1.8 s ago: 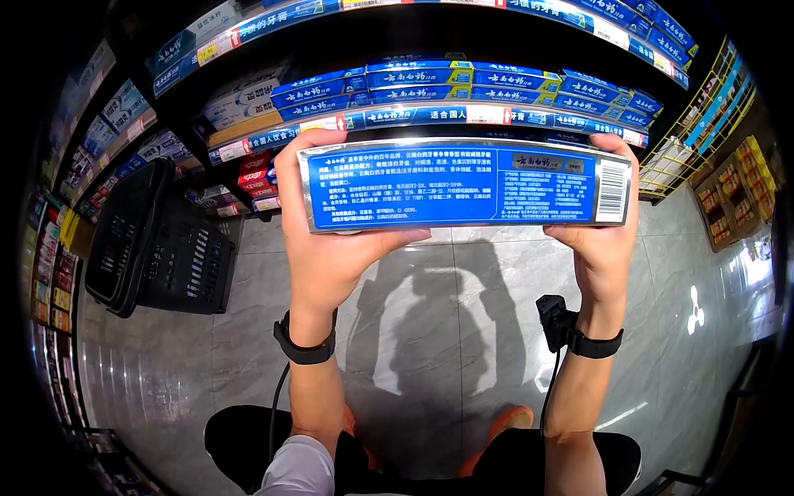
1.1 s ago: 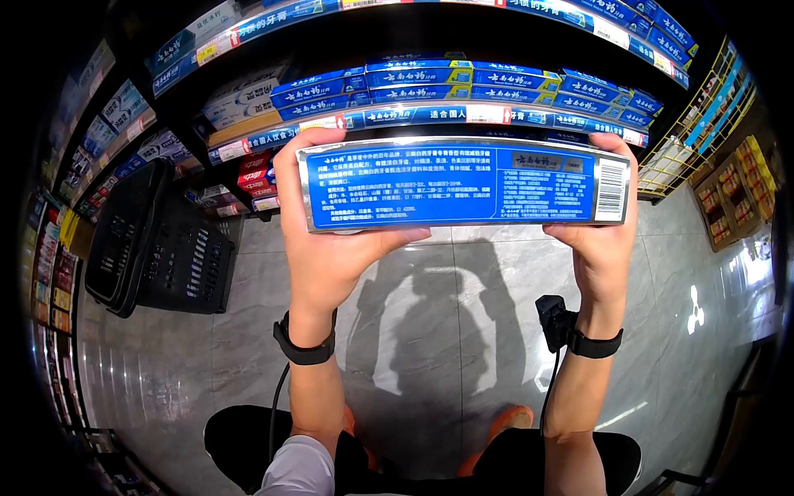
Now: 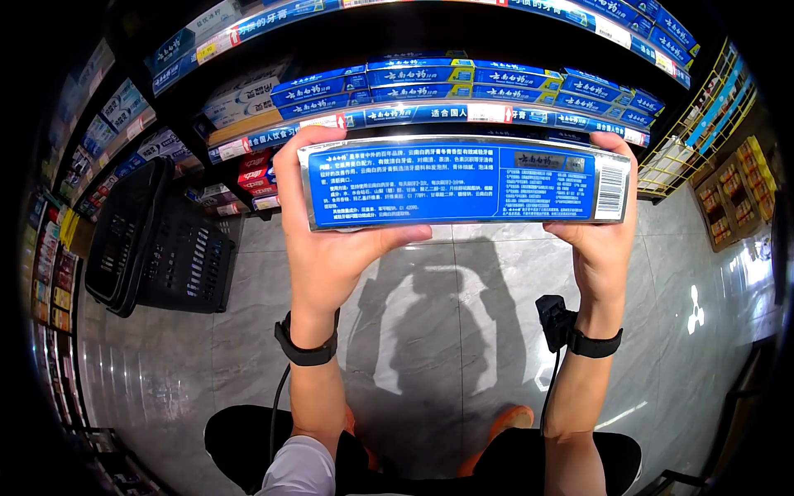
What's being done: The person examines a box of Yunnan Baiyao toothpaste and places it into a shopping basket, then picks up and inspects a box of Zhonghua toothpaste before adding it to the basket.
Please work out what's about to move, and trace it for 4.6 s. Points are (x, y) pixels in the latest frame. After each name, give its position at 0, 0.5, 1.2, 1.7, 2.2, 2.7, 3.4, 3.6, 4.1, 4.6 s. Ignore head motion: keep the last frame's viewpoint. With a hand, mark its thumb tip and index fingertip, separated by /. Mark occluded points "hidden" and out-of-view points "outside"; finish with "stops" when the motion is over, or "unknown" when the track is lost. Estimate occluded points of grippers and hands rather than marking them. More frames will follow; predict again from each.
blue Yunnan Baiyao toothpaste box: (466, 182) (467, 183) (470, 183) (475, 187) (479, 187) (487, 188) (488, 187) (490, 187) (484, 187) (484, 185)
left hand: (430, 233)/(338, 123) (433, 235)/(341, 123) (434, 241)/(345, 128) (435, 245)/(346, 131) (440, 241)/(358, 131) (448, 249)/(359, 128) (454, 254)/(373, 135) (461, 265)/(384, 131) (428, 260)/(364, 127) (434, 243)/(367, 133)
right hand: (538, 220)/(592, 132) (536, 223)/(591, 133) (539, 222)/(593, 132) (542, 220)/(597, 133) (546, 223)/(596, 135) (555, 218)/(600, 136) (557, 219)/(593, 137) (558, 218)/(592, 136) (554, 216)/(585, 138) (552, 214)/(581, 140)

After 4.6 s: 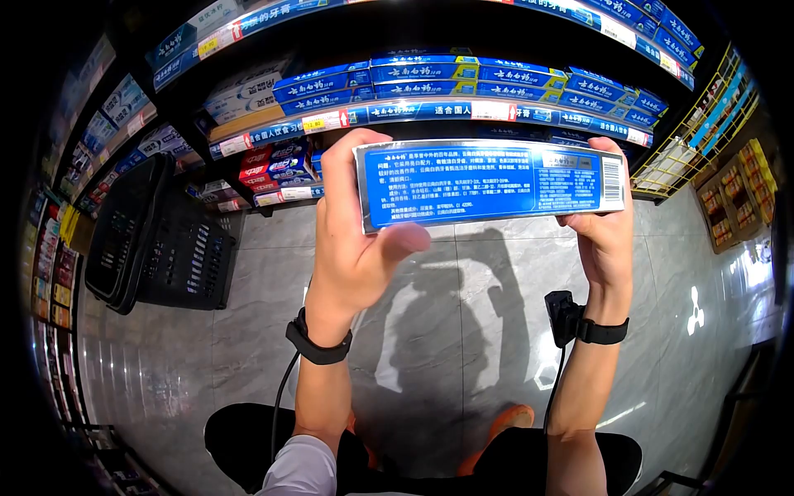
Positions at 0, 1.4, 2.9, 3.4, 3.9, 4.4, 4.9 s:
blue Yunnan Baiyao toothpaste box: (491, 184) (477, 180) (422, 236) (420, 231) (421, 209) (409, 205) (328, 157)
left hand: (443, 243)/(373, 129) (455, 206)/(396, 129) (466, 224)/(387, 105) (456, 213)/(385, 108) (446, 183)/(402, 114) (427, 168)/(399, 128) (328, 85)/(319, 77)
right hand: (559, 214)/(588, 139) (559, 177)/(554, 142) (459, 310)/(378, 321) (449, 305)/(378, 316) (445, 273)/(383, 289) (430, 255)/(373, 280) (353, 230)/(308, 242)

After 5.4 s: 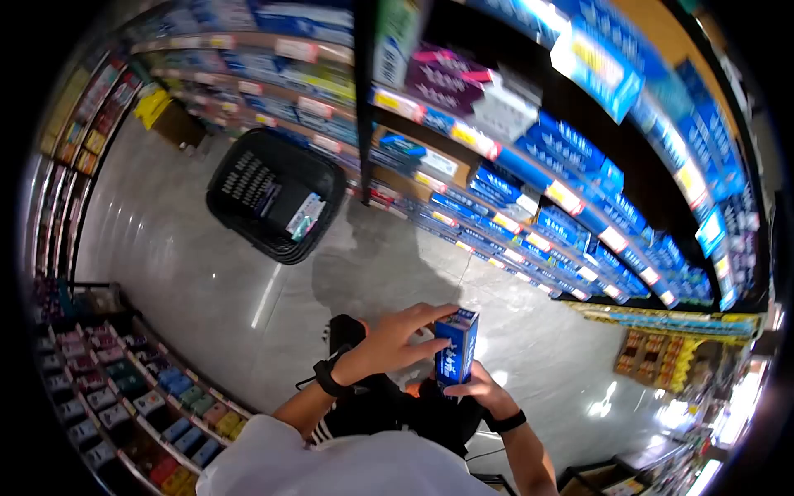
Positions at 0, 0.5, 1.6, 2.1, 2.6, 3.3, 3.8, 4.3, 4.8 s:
blue Yunnan Baiyao toothpaste box: (455, 347) (509, 282) hidden (428, 157) (293, 136) (272, 135) (213, 80) (226, 74) (250, 121)
right hand: (447, 388)/(438, 365) (473, 393)/(469, 364) (467, 230)/(456, 211) (416, 192)/(410, 185) (276, 185)/(280, 160) (243, 176)/(258, 164) (204, 104)/(212, 98) (213, 89)/(222, 89) (240, 128)/(246, 131)

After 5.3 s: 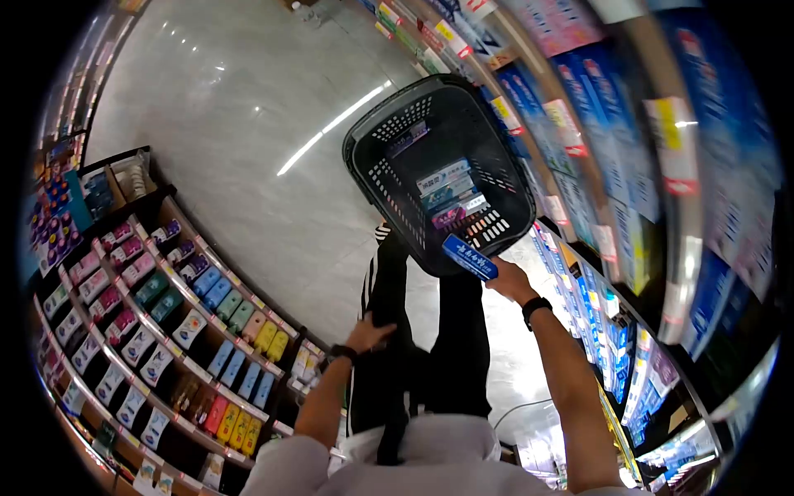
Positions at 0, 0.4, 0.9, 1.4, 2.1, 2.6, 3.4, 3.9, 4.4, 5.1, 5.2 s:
blue Yunnan Baiyao toothpaste box: (470, 258) (438, 203) (440, 191) (452, 193) stops
left hand: (392, 323)/(374, 313) (402, 307)/(370, 287) (397, 303)/(364, 285) (396, 306)/(366, 286) (360, 307)/(375, 298) (351, 333)/(363, 322) (440, 387)/(434, 376) (471, 370)/(463, 362) (472, 375)/(462, 371) (525, 411)/(525, 397) (527, 413)/(526, 399)
right hand: (489, 280)/(491, 265) (456, 203)/(448, 192) (454, 178)/(446, 171) (446, 189)/(444, 182) (447, 295)/(450, 282) (469, 389)/(473, 381) (432, 429)/(432, 423) (492, 434)/(495, 426) (522, 420)/(524, 414) (548, 429)/(541, 422) (544, 430)/(538, 423)

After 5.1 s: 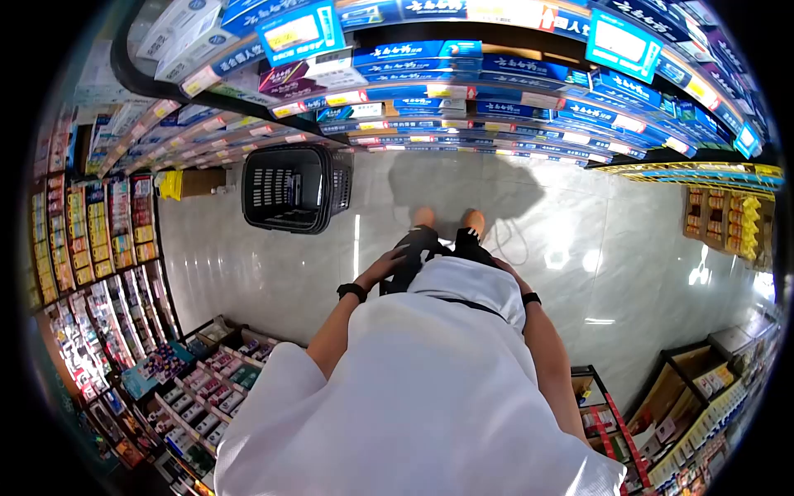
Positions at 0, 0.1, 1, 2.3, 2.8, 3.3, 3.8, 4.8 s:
left hand: (405, 253)/(408, 243) (405, 252)/(409, 244) (404, 242)/(411, 243) (391, 264)/(385, 264) (383, 290)/(379, 290) (375, 304)/(374, 306) (342, 315)/(341, 316) (363, 203)/(364, 203)
right hand: (494, 255)/(486, 255) (501, 261)/(493, 261) (507, 253)/(503, 250) (450, 284)/(458, 276) (445, 300)/(451, 300) (448, 314)/(451, 311) (407, 314)/(411, 314) (398, 155)/(395, 145)

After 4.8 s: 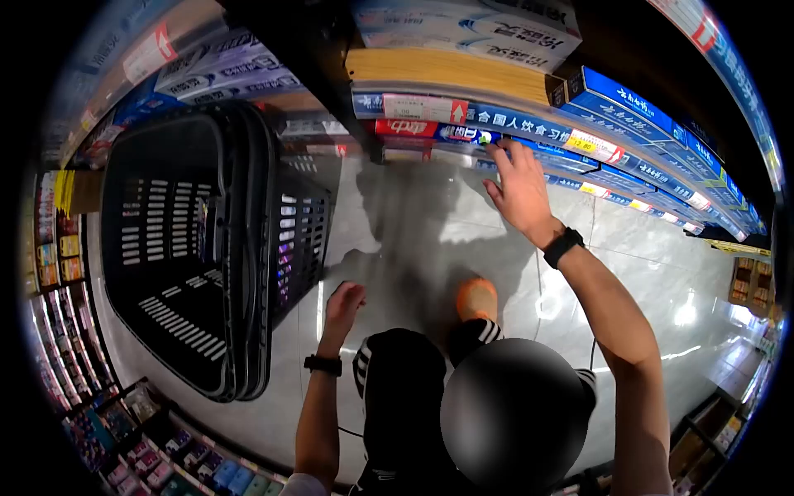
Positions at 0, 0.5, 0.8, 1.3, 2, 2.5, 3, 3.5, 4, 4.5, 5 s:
red and blue Zhonghua toothpaste box: (434, 131) (425, 131) (424, 134) (450, 241) (326, 343) (277, 332) (290, 327) (278, 350) (263, 345) (301, 339) (302, 330)
left hand: (360, 288)/(362, 289) (378, 197)/(373, 194) (397, 179)/(386, 177) (389, 202)/(385, 182) (311, 339)/(234, 222) (259, 319)/(201, 229) (306, 327)/(206, 224) (298, 333)/(200, 232) (298, 341)/(206, 231) (324, 326)/(231, 220) (340, 314)/(246, 214)
right hand: (493, 179)/(492, 145) (487, 151)/(480, 120) (480, 151)/(483, 125) (521, 226)/(527, 221) (648, 263)/(623, 165) (441, 348)/(576, 162) (463, 344)/(607, 158) (455, 369)/(625, 208) (469, 350)/(617, 182) (493, 348)/(633, 198) (501, 342)/(646, 190)

